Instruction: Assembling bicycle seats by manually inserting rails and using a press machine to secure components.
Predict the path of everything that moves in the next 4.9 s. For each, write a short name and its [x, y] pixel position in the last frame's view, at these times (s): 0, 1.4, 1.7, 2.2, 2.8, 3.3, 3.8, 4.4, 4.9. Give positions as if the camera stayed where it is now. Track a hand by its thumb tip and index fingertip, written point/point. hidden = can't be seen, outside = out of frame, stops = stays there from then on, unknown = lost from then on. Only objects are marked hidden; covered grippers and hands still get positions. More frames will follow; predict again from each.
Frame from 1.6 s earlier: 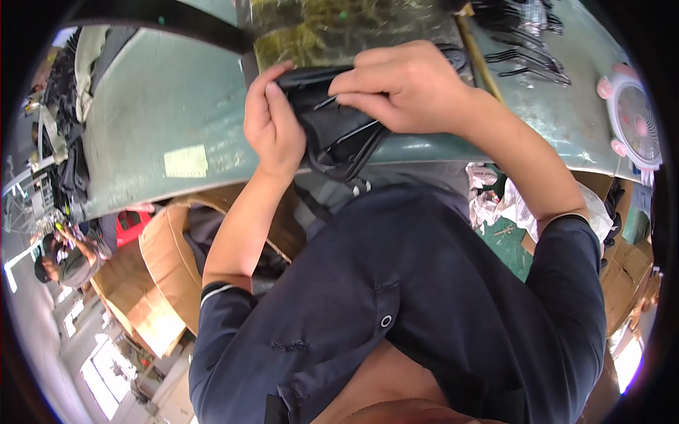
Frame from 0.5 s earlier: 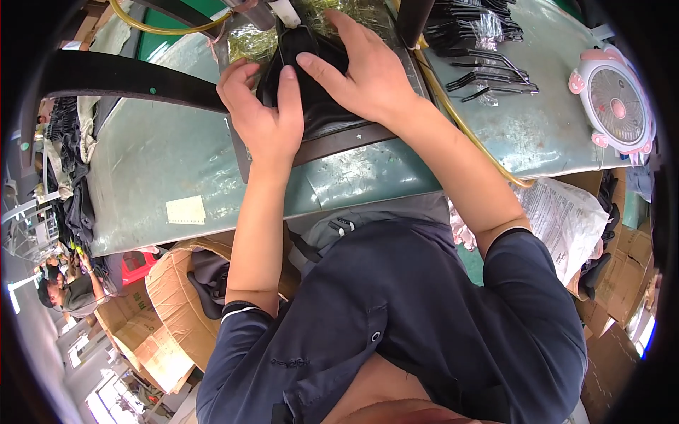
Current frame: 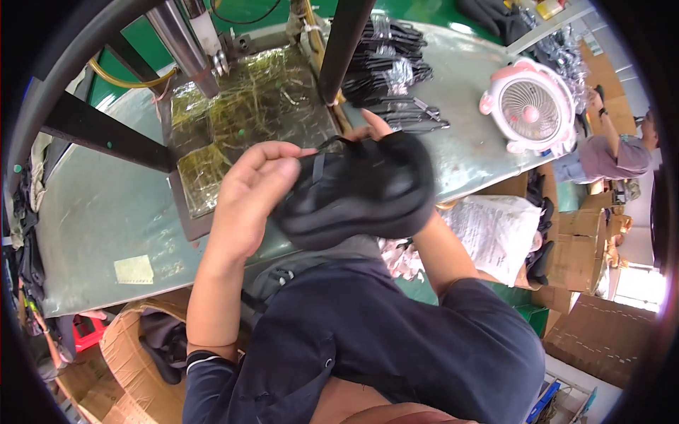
black bicycle saddle with green sticker: hidden hidden hidden [224, 325] [122, 306] [248, 210] [256, 219] [253, 225] [252, 202]
black metal saddle rail: hidden [426, 108] [453, 118] [415, 117] [343, 171] [322, 196] [270, 218] [252, 228] [255, 198]
left hand: [289, 164]/[293, 150] [229, 323]/[230, 330] [232, 319]/[237, 324] [216, 326]/[222, 328] [172, 322]/[150, 328] [241, 225]/[212, 208] [185, 203]/[195, 188] [190, 201]/[200, 186] [234, 205]/[212, 190]
right hand: [364, 145]/[354, 125] [446, 125]/[440, 101] [470, 128]/[467, 107] [431, 138]/[428, 111] [346, 191]/[340, 150] [327, 195]/[321, 175] [279, 208]/[272, 199] [259, 215]/[255, 208] [246, 176]/[243, 156]

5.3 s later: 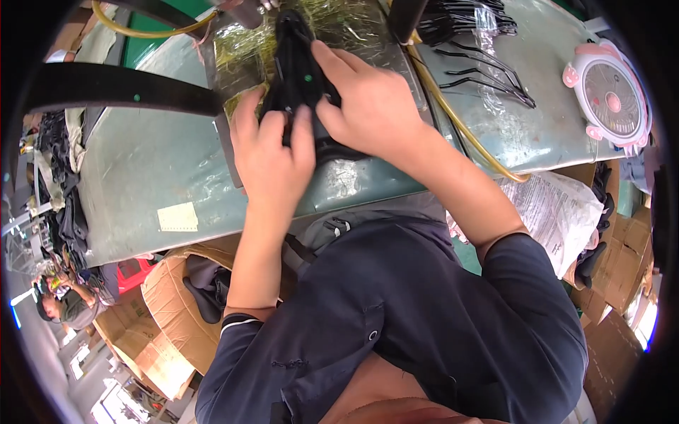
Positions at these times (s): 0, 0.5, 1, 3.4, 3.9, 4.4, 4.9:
black bicycle saddle with green sticker: [303, 90] [299, 74] [339, 142] hidden hidden hidden hidden
black metal saddle rail: [301, 85] [292, 63] [318, 118] hidden hidden hidden hidden
large cardboard box of black saddles: [196, 297] [196, 297] [196, 297] [196, 297] [196, 297] [196, 297] [241, 345]
left hand: [301, 112]/[282, 113] [284, 79]/[258, 73] [291, 134]/[284, 106] unknown
right hand: [323, 96]/[326, 44] [291, 63]/[316, 18] [401, 124]/[381, 66] unknown

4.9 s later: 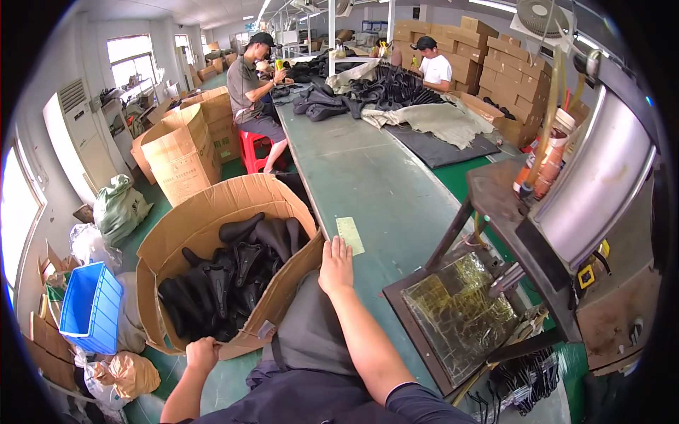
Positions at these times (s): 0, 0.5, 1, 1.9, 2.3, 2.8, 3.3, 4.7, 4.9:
large cardboard box of black saddles: [228, 270] [232, 267] [227, 263] [246, 264] [244, 249] [230, 215] [219, 224] [200, 247] [167, 223]
left hand: [218, 346]/[213, 347] [220, 330]/[216, 331] [237, 355]/[232, 352] [205, 210]/[200, 204] [209, 249]/[205, 248] [178, 244]/[179, 227] [136, 274]/[130, 260] [146, 274]/[143, 276] [123, 257]/[120, 258]
right hand: [325, 263]/[327, 242] [325, 273]/[328, 249] [329, 277]/[332, 247] [323, 259]/[325, 233] [325, 260]/[324, 239] [292, 278]/[296, 279] [295, 292]/[297, 305] [275, 308]/[281, 321] [250, 271]/[261, 286]

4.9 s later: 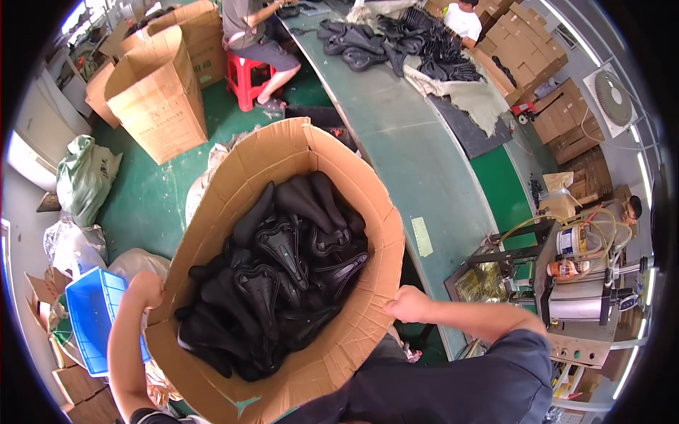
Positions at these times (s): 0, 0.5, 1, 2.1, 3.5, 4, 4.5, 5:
large cardboard box of black saddles: [276, 276] [333, 299] [556, 232] [499, 100] [443, 55] [405, 56] [492, 109] [471, 90]
left hand: [163, 288]/[157, 288] [75, 355]/[61, 348] unknown
right hand: [390, 307]/[399, 316] [485, 305]/[491, 309] [561, 255]/[555, 262] [485, 246]/[477, 239] [490, 97]/[495, 111] [526, 89]/[537, 105] [516, 198]/[525, 187] [510, 222]/[512, 218]

